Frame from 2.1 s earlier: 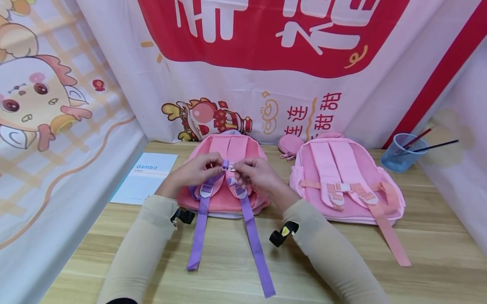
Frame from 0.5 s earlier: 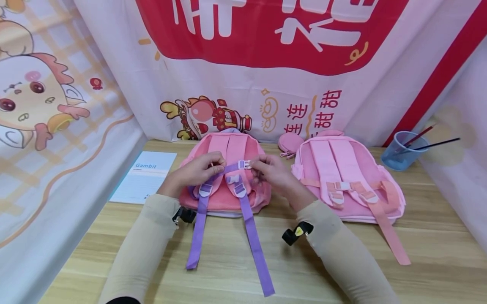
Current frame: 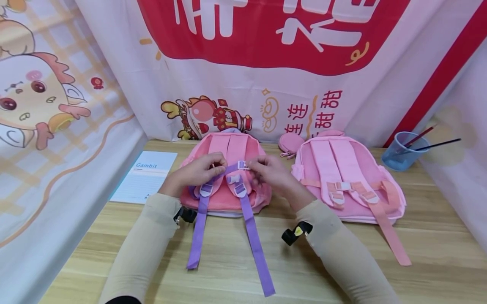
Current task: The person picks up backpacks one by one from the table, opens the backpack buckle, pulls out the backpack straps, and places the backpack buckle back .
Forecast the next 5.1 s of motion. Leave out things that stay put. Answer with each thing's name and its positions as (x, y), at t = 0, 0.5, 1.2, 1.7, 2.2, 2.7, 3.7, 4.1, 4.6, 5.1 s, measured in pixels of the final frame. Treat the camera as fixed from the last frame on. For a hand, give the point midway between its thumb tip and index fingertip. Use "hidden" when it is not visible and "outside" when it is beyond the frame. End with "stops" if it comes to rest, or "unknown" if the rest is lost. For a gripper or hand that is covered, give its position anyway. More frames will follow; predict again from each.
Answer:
left hand: (222, 169) (223, 169) (221, 171) (219, 175) (216, 178) (216, 181) (216, 181) (216, 179) (230, 170) (260, 170)
right hand: (244, 166) (247, 163) (248, 164) (254, 166) (259, 177) (261, 182) (261, 182) (264, 176) (283, 170) (323, 167)

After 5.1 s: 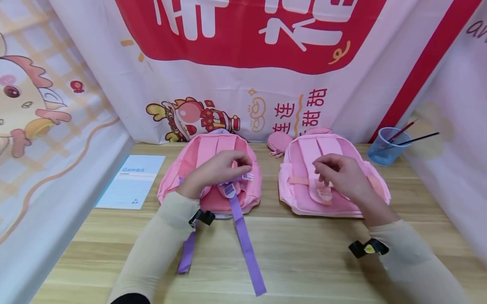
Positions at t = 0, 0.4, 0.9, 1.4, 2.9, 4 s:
left hand: (247, 170) (281, 172) (306, 179) (318, 184) (320, 183) (310, 180)
right hand: (309, 164) (336, 169) (340, 178) (332, 183) (330, 184) (343, 181)

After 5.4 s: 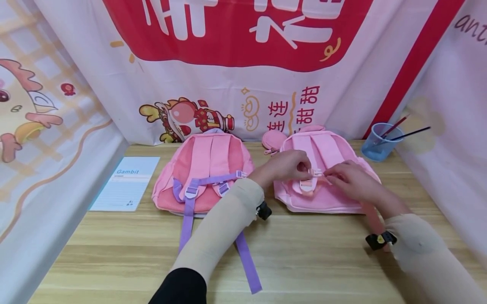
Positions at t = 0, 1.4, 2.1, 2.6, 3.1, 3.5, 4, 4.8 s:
right hand: (320, 178) (318, 168) (314, 168) (313, 166) (317, 167) (313, 166) (321, 167) (316, 165)

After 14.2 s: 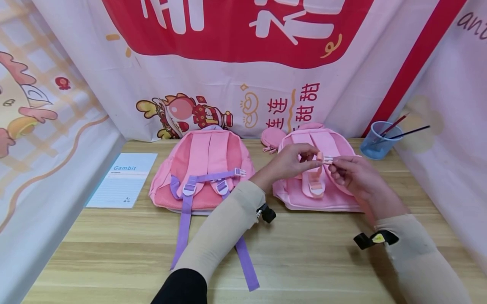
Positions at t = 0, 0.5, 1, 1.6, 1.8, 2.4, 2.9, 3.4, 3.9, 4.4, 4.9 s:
left hand: (317, 161) (318, 162) (318, 162) (320, 164) (320, 166) (320, 165) (325, 156) (323, 157) stops
right hand: (326, 158) (327, 157) (329, 157) (334, 156) (340, 155) (341, 153) (336, 152) (330, 155) (328, 156) stops

